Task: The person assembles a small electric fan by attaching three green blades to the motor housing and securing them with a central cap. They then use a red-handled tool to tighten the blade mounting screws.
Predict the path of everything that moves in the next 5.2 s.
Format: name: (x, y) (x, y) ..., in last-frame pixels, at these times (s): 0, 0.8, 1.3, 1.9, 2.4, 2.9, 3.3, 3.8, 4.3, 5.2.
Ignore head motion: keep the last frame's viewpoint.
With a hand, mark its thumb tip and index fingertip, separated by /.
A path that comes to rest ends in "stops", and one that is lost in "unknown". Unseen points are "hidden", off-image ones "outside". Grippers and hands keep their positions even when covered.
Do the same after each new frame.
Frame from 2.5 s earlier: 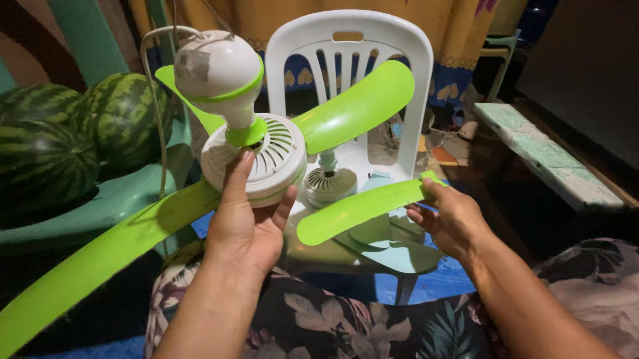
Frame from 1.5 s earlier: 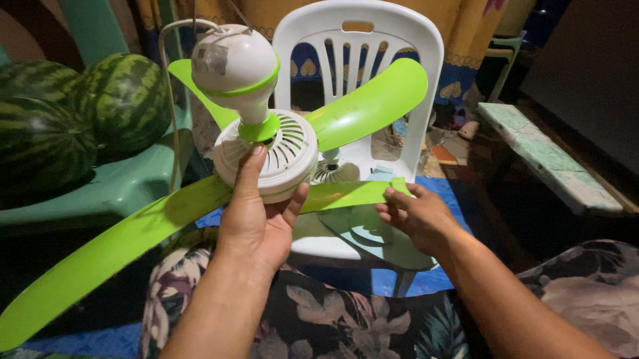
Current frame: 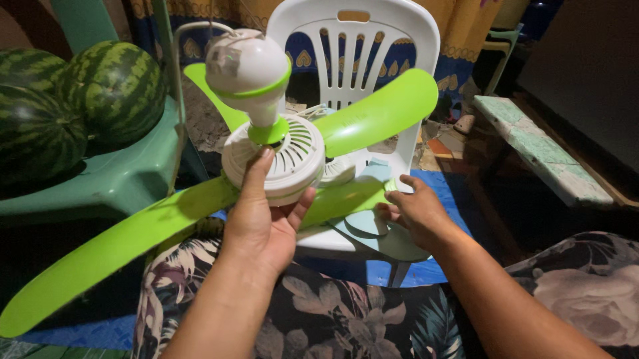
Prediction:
white and green fan motor housing: (273, 155) (265, 164) (241, 165) (257, 149) (249, 147) (254, 147) (257, 148) (258, 145) (261, 149) (266, 150)
green fan blade: (341, 200) (386, 189) stops
green fan blade: (214, 97) (239, 122) (306, 16) (367, 87) (364, 89) (359, 92) (360, 89) (361, 91) (369, 90) (373, 99)
green fan blade: (115, 249) (89, 229) (18, 72) (157, 51) (152, 45) (162, 72) (158, 66) (167, 71) (173, 78) (183, 72)
left hand: (269, 155)/(277, 155) (251, 162)/(272, 163) (197, 170)/(238, 145) (263, 169)/(265, 152) (259, 162)/(262, 150) (266, 159)/(270, 148) (273, 161)/(278, 151) (270, 153)/(276, 147) (270, 156)/(283, 151) (274, 161)/(283, 148)
right hand: (390, 193)/(400, 178) (350, 171)/(345, 155) (304, 188)/(321, 184) (291, 201)/(286, 208) (280, 197)/(279, 206) (287, 198)/(281, 205) (292, 195)/(280, 201) (290, 192)/(289, 200) (294, 196)/(291, 201) (293, 200)/(293, 210)

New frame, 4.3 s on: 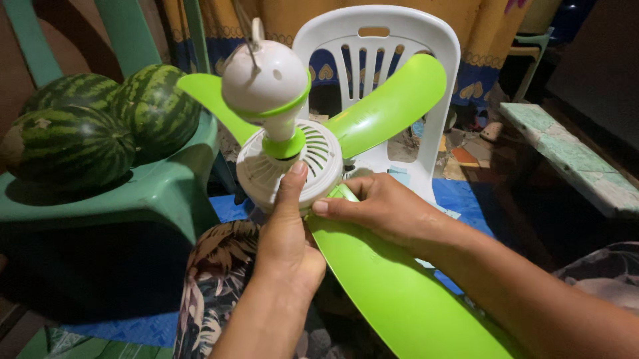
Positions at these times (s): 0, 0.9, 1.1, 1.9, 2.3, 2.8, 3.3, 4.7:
green fan blade: (391, 106) (396, 114) (395, 112) (404, 112) (393, 120) (395, 124) (393, 124) (401, 124)
green fan blade: (213, 100) (221, 95) (221, 98) (225, 79) (228, 92) (228, 102) (228, 102) (246, 123)
left hand: (297, 170)/(309, 164) (301, 174)/(309, 162) (293, 170)/(305, 161) (302, 167)/(307, 154) (303, 164)/(315, 156) (299, 165)/(315, 160) (300, 168)/(312, 162) (304, 164)/(324, 161)

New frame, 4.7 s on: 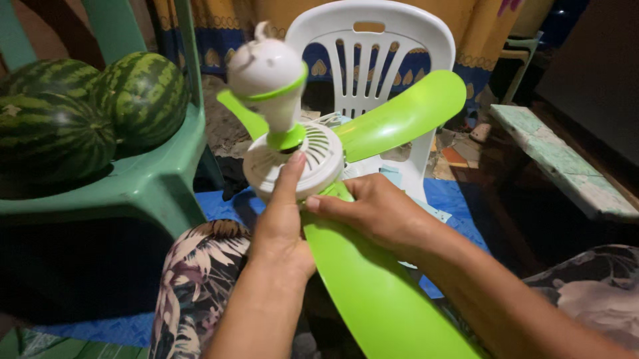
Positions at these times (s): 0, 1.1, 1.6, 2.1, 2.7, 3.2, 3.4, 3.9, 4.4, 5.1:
white and green fan motor housing: (294, 156) (281, 144) (272, 137) (294, 126) (298, 124) (304, 108) (299, 111) (264, 148) (259, 150) (266, 153)
green fan blade: (403, 118) (407, 82) (391, 17) (419, 84) (411, 92) (419, 93) (412, 98) (384, 125) (383, 119) (384, 128)
green fan blade: (243, 113) (275, 92) (229, 51) (215, 26) (227, 35) (247, 16) (242, 31) (232, 112) (228, 116) (218, 91)
left hand: (302, 157)/(323, 154) (279, 155)/(305, 155) (261, 153)/(292, 145) (293, 145)/(315, 131) (305, 132)/(313, 121) (314, 113)/(310, 97) (306, 116)/(316, 109) (261, 153)/(277, 151) (259, 156)/(279, 151) (266, 157)/(279, 149)
right hand: (319, 206)/(319, 218) (298, 195)/(298, 206) (294, 193)/(321, 210) (327, 175)/(312, 197) (323, 173)/(315, 198) (323, 163)/(320, 187) (317, 163)/(313, 188) (277, 190)/(276, 208) (273, 198)/(277, 216) (277, 198)/(275, 213)

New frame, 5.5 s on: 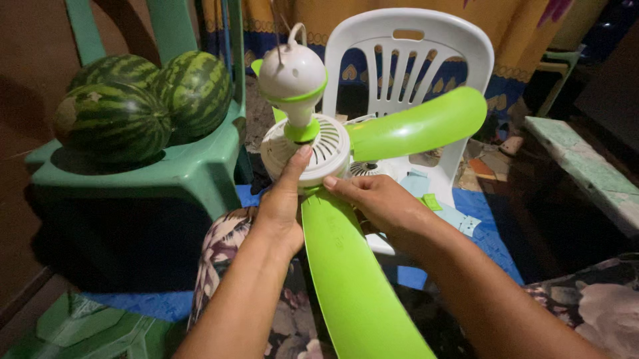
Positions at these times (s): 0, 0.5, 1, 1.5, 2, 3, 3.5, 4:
white and green fan motor housing: (306, 147) (310, 147) (321, 117) (312, 145) (311, 159) (306, 168) (306, 165) (316, 169)
green fan blade: (419, 126) (414, 120) (415, 113) (405, 153) (409, 181) (402, 176) (404, 170) (412, 177)
green fan blade: (266, 90) (265, 98) (275, 50) (272, 105) (273, 132) (276, 122) (277, 123) (287, 125)
left hand: (305, 152)/(321, 151) (312, 154)/(322, 156) (288, 135)/(348, 137) (285, 133)/(327, 134) (305, 148)/(330, 150) (306, 159)/(320, 157) stops
right hand: (327, 182)/(327, 208) (324, 183)/(327, 201) (339, 161)/(328, 173) (325, 174)/(321, 187) (320, 186)/(315, 202) (314, 197)/(314, 211) (314, 196)/(308, 205) (313, 197)/(307, 206)

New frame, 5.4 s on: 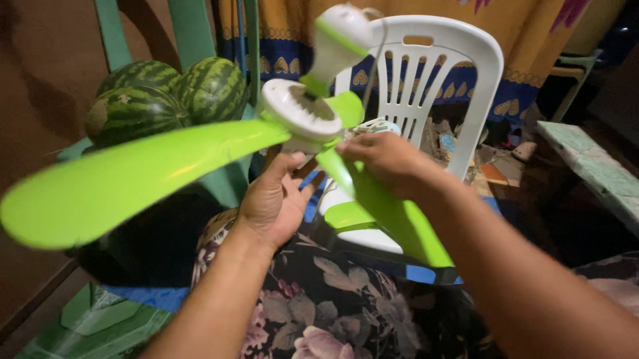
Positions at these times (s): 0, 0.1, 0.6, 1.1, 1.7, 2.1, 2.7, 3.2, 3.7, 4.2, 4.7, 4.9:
white and green fan motor housing: (303, 110) (287, 116) (264, 123) (288, 134) (298, 137) (216, 111) (279, 133) (274, 138) (274, 135) (288, 139) (292, 141) (296, 143)
green fan blade: (387, 209) (371, 208) (342, 226) (370, 239) (366, 252) (391, 305) (421, 252) (432, 195) (418, 194) (402, 191) (395, 200) (397, 203)
green fan blade: (345, 108) (344, 99) (351, 84) (381, 88) (388, 116) (309, 80) (373, 110) (369, 107) (387, 97) (406, 115) (410, 124) (415, 135)
left hand: (297, 159)/(298, 131) (290, 149)/(296, 133) (273, 128)/(280, 125) (291, 142)/(304, 140) (301, 142)/(300, 143) (229, 105)/(240, 111) (285, 141)/(282, 137) (279, 142)/(283, 143) (266, 137)/(288, 143) (279, 140)/(298, 145) (284, 140)/(302, 148) (288, 141)/(309, 151)
right hand: (339, 145)/(339, 154) (326, 153)/(330, 159) (291, 155)/(292, 167) (311, 168)/(311, 186) (315, 174)/(315, 195) (339, 224)/(357, 249) (410, 178)/(394, 192) (482, 188)/(473, 192) (462, 193)/(460, 198) (450, 190)/(448, 193) (444, 202)/(449, 197) (450, 200)/(458, 197)

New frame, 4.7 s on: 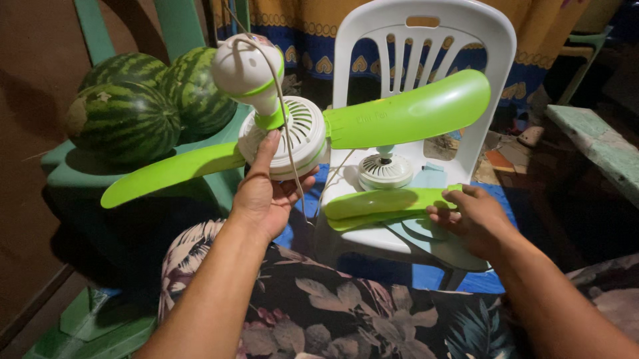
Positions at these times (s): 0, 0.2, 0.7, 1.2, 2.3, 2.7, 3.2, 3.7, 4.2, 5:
white and green fan motor housing: (282, 135) (285, 137) (294, 143) (304, 172) (319, 140) (299, 140) (297, 151) (241, 114) (270, 110) (289, 116)
green fan blade: (391, 202) (393, 206) (348, 219) stops
green fan blade: (409, 113) (415, 124) (429, 148) (420, 204) (412, 247) (390, 248) (390, 264) (363, 319) (430, 286) (431, 201)
left hand: (272, 134)/(294, 142) (276, 136)/(301, 145) (287, 138)/(308, 148) (294, 172)/(305, 175) (292, 160)/(304, 153) (291, 152)/(311, 147) (302, 152)/(328, 156) (243, 106)/(265, 113) (277, 117)/(289, 131) (286, 128)/(301, 142)
right hand: (448, 194)/(453, 188) (455, 192)/(463, 188) (490, 188)/(498, 178) (468, 143)/(460, 138) (352, 173)/(359, 181) (323, 174)/(325, 188) (316, 188)/(324, 202) (314, 251)/(322, 237) (373, 201)/(367, 220) (487, 150)/(472, 157)

